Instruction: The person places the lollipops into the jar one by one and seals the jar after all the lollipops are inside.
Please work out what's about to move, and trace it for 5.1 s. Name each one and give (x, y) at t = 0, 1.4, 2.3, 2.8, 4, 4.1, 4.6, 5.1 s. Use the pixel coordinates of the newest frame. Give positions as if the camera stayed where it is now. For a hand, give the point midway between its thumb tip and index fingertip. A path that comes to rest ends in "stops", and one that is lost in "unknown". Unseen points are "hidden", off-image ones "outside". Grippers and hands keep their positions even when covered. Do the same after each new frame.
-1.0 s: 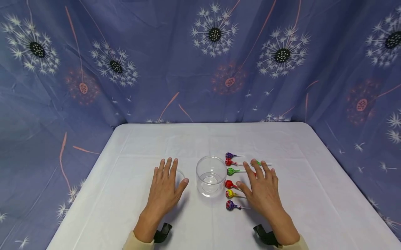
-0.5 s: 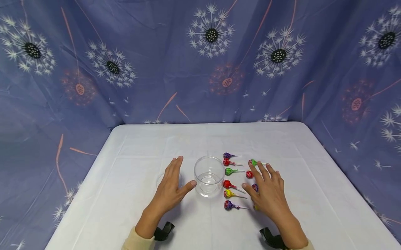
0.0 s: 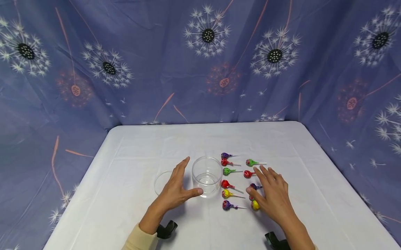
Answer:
yellow lollipop: (256, 205) (256, 205) (256, 205) (258, 206) (257, 205) (257, 203) (249, 189) (240, 177)
left hand: (199, 174) (208, 173) unknown
right hand: (255, 180) (268, 200) (270, 210) (271, 211) (272, 209) (272, 207) (264, 193) (255, 180)

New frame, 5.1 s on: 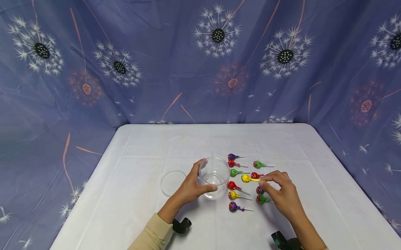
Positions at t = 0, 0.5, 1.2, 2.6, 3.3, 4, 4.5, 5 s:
yellow lollipop: (248, 179) (236, 171) (220, 166) (212, 176) (213, 179) stops
right hand: (263, 182) (250, 170) (232, 164) (216, 171) (218, 168) (237, 170) (258, 179) (269, 190)

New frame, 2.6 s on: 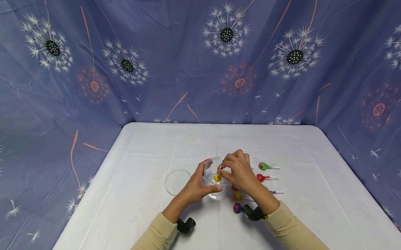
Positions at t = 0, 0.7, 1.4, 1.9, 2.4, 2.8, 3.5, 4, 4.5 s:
right hand: (222, 172) (223, 169) (243, 171) (264, 181) (275, 193) (277, 199) (281, 207) stops

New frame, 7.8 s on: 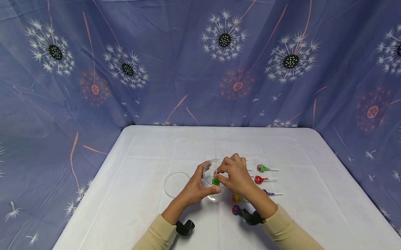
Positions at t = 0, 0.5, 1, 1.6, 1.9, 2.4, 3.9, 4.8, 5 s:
right hand: (219, 176) (217, 176) (226, 170) (240, 170) (249, 171) (261, 177) (279, 196) stops

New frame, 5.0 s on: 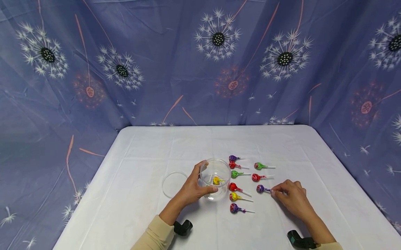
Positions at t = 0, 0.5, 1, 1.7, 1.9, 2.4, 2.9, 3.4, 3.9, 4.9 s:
purple lollipop: (263, 190) (260, 182) (248, 173) (232, 167) (227, 169) (218, 176) (215, 181) stops
right hand: (277, 193) (273, 183) (263, 174) (246, 166) (239, 167) (226, 172) (220, 177) (218, 177) (223, 170) (255, 165)

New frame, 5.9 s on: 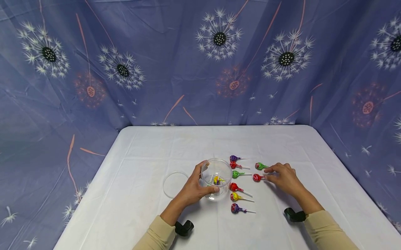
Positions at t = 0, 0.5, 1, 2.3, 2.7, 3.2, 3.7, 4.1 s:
red lollipop: (259, 178) (259, 178) (260, 178) (248, 163) (239, 162) (227, 165) (219, 170) (215, 172)
right hand: (270, 176) (271, 179) (271, 181) (257, 164) (250, 162) (238, 164) (227, 167) (221, 170)

